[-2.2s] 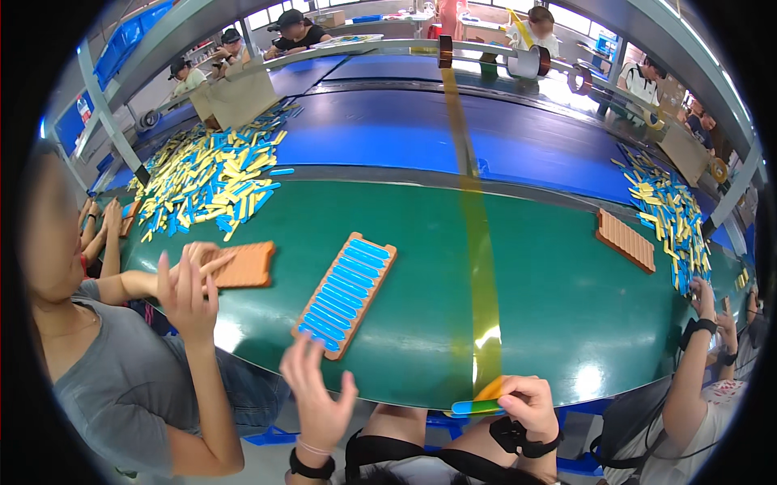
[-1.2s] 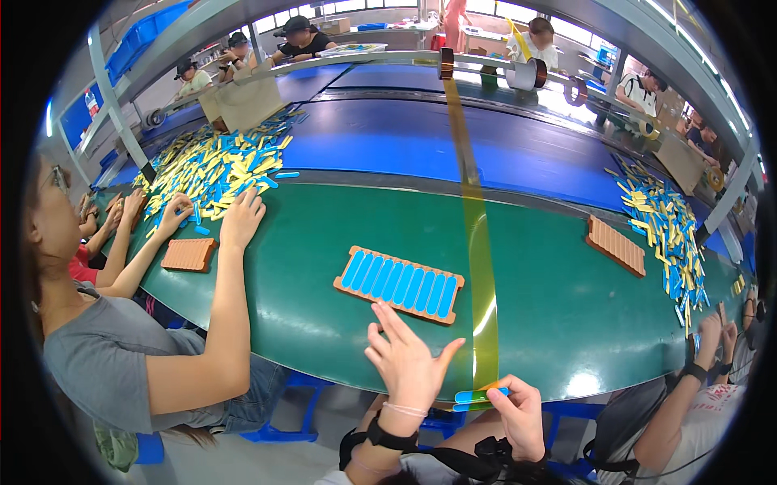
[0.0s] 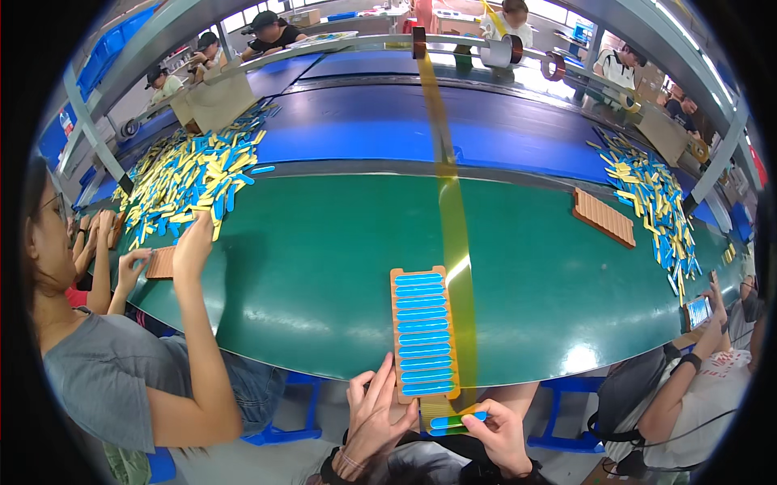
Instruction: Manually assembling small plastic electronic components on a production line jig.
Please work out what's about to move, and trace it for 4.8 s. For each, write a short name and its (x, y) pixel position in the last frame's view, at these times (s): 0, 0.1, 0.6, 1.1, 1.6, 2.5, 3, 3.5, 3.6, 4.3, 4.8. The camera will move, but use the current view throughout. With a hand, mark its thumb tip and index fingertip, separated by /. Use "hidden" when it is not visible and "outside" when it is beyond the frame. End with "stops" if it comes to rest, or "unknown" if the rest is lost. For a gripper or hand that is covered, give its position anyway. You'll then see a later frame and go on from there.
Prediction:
orange grooved jig tray: (424, 333) (427, 335) (453, 331) (460, 333) (460, 333) stops
yellow tape strip with blue plastic pieces: (456, 422) (454, 417) (459, 411) (458, 356) (459, 352) (460, 343) (462, 332) (459, 335) (459, 334) (469, 321) (476, 318)
left hand: (412, 405)/(396, 367) (416, 409)/(398, 371) (438, 415)/(423, 371) (441, 417)/(425, 378) (443, 412)/(428, 369) (438, 404)/(466, 394) (440, 406)/(474, 398) (448, 189)/(448, 199) (452, 191)/(455, 199) (454, 142)/(471, 154) (457, 232)/(456, 243)
right hand: (462, 418)/(463, 415) (460, 417)/(461, 412) (477, 404)/(494, 390) (480, 403)/(500, 396) (483, 397)/(503, 395) (506, 392)/(520, 386) (477, 378)/(493, 361) (466, 383)/(484, 366) (466, 378)/(483, 360) (488, 270)/(491, 254) (500, 296)/(487, 297)

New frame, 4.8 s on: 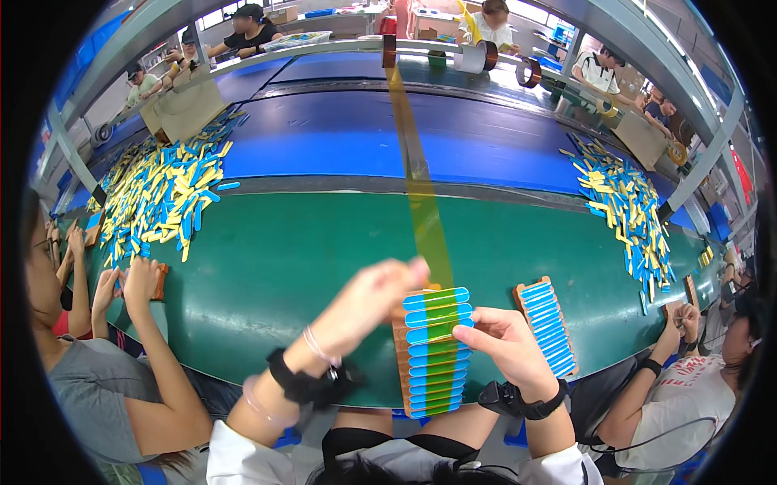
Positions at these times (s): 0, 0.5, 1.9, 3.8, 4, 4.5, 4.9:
orange grooved jig tray: (422, 348) (422, 348) (422, 348) (422, 348) (422, 348) (422, 348) (396, 320)
yellow tape strip with blue plastic pieces: (437, 349) (413, 345) (429, 345) (424, 347) (427, 352) (407, 354) (356, 350)
left hand: (418, 265)/(419, 271) (408, 308)/(414, 294) (453, 403)/(426, 345) (451, 372)/(430, 328) (435, 351)/(422, 331) (355, 328)/(391, 318) (295, 323)/(336, 307)
right hand: (460, 329)/(448, 328) (460, 307)/(456, 313) (425, 299)/(426, 292) (420, 305)/(427, 287) (421, 302)/(428, 287) (473, 357)/(482, 305) (440, 355)/(421, 296)

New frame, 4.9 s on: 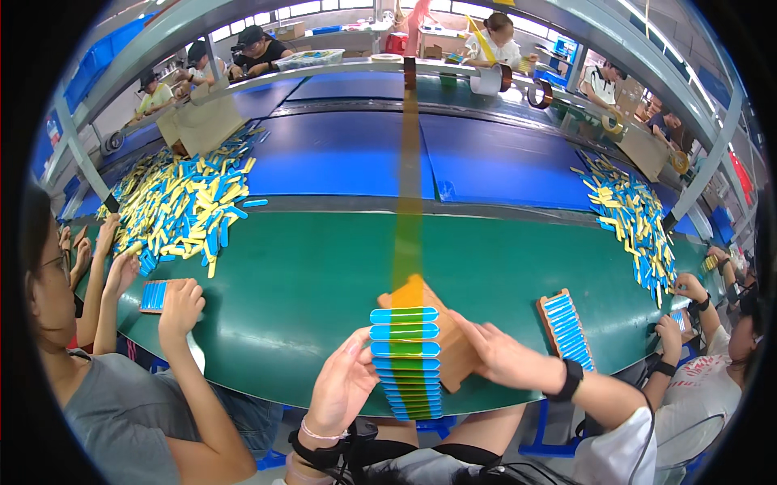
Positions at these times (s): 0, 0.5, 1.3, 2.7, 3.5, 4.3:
orange grooved jig tray: (437, 333) (314, 280) stops
orange grooved jig tray: (567, 332) (567, 332) (535, 345) (440, 340) (459, 369) (457, 366)
yellow tape strip with blue plastic pieces: (408, 361) (422, 358) (430, 364) (465, 442) (454, 382) (454, 372)
left hand: (350, 339)/(386, 322) (368, 322)/(401, 317) (403, 316)/(419, 317) (425, 402)/(414, 372) (440, 435)/(428, 402) (440, 436)/(463, 423)
right hand: (474, 364)/(458, 310) (424, 301)/(410, 265) (535, 401)/(562, 350) (470, 439)/(476, 436) (481, 421)/(498, 416) (494, 405)/(506, 395)

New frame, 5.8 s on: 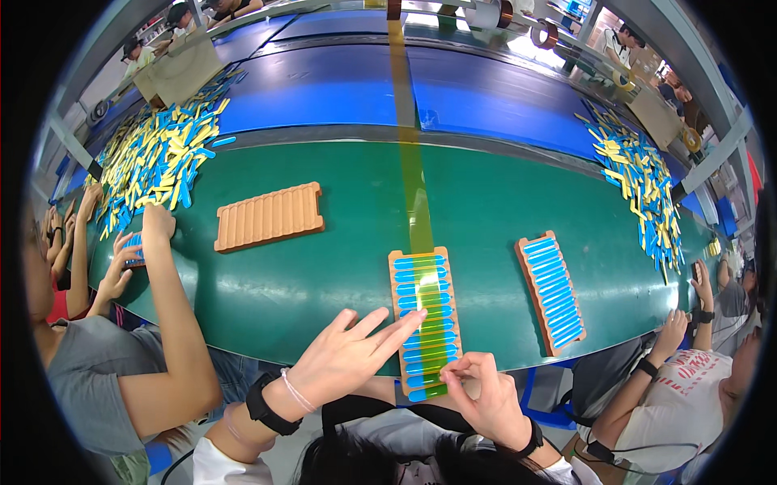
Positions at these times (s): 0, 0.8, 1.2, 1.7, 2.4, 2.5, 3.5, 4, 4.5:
orange grooved jig tray: (425, 319) (425, 319) (425, 319) (425, 319) (425, 319) (425, 319) (427, 240) (597, 199) (599, 193)
yellow tape strip with blue plastic pieces: (425, 325) (427, 326) (426, 327) (424, 326) (430, 327) (430, 326) (347, 311) (362, 316) (373, 314)
left hand: (383, 349)/(418, 309) (372, 357)/(411, 324) (358, 353)/(404, 315) (413, 165)/(418, 176) (395, 185)/(400, 188) (400, 189)/(404, 187) (325, 241)/(336, 216) (350, 260)/(359, 238) (359, 260)/(372, 249)
right hand: (448, 377)/(462, 363) (445, 378)/(461, 363) (444, 378)/(460, 361) (428, 379)/(450, 351) (448, 238)/(455, 217) (461, 245)/(467, 222) (447, 297)/(456, 184) (589, 211)/(575, 170) (571, 354)/(593, 289)

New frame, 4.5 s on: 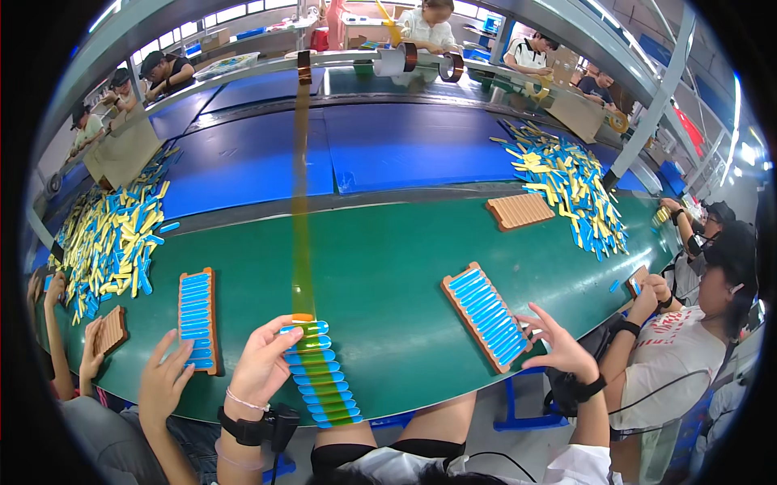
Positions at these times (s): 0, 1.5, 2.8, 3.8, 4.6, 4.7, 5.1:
orange grooved jig tray: (487, 316) (338, 333) (373, 356) stops
yellow tape strip with blue plastic pieces: (322, 372) (396, 439) (380, 371) (379, 358) (384, 357) (387, 356) (358, 348)
left hand: (298, 328)/(309, 316) (383, 441)/(377, 435) (374, 428)/(353, 391) (349, 322)/(335, 294) (342, 232)/(344, 235) (337, 237)/(341, 235) (300, 210)/(305, 209)
right hand: (523, 364)/(529, 301) (406, 438)/(404, 436) (414, 411)/(434, 400) (400, 393)/(411, 375) (352, 272)/(359, 254) (365, 277)/(369, 254) (406, 332)/(406, 293)

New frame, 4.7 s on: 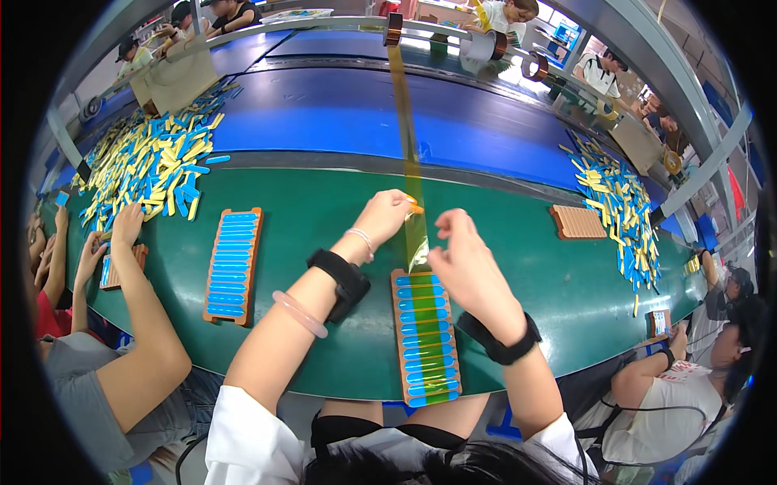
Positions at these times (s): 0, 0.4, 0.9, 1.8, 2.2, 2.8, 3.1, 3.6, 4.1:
orange grooved jig tray: (426, 336) (426, 336) (409, 265) (529, 218) stops
orange grooved jig tray: (233, 267) (233, 267) (233, 267) (234, 266) (275, 270) (361, 318) (411, 354) (418, 349) (422, 344)
yellow tape strip with blue plastic pieces: (427, 337) (411, 323) (359, 333) (374, 338) (402, 336) (418, 428) (422, 422) (417, 358) (420, 350)
left hand: (406, 204)/(408, 203) (386, 166)/(388, 166) (327, 272)/(308, 237) (219, 322)/(206, 302) (269, 331)/(254, 310) (355, 386)/(334, 353) (400, 426)/(384, 391) (398, 415)/(391, 380) (385, 406)/(435, 409)
right hand: (436, 251)/(445, 229) (460, 316)/(468, 277) (426, 300)/(410, 216) (377, 280)/(393, 281) (428, 273)/(417, 284) (424, 429)/(424, 420) (443, 416)/(452, 405) (442, 409)/(459, 403) (463, 403)/(478, 395)

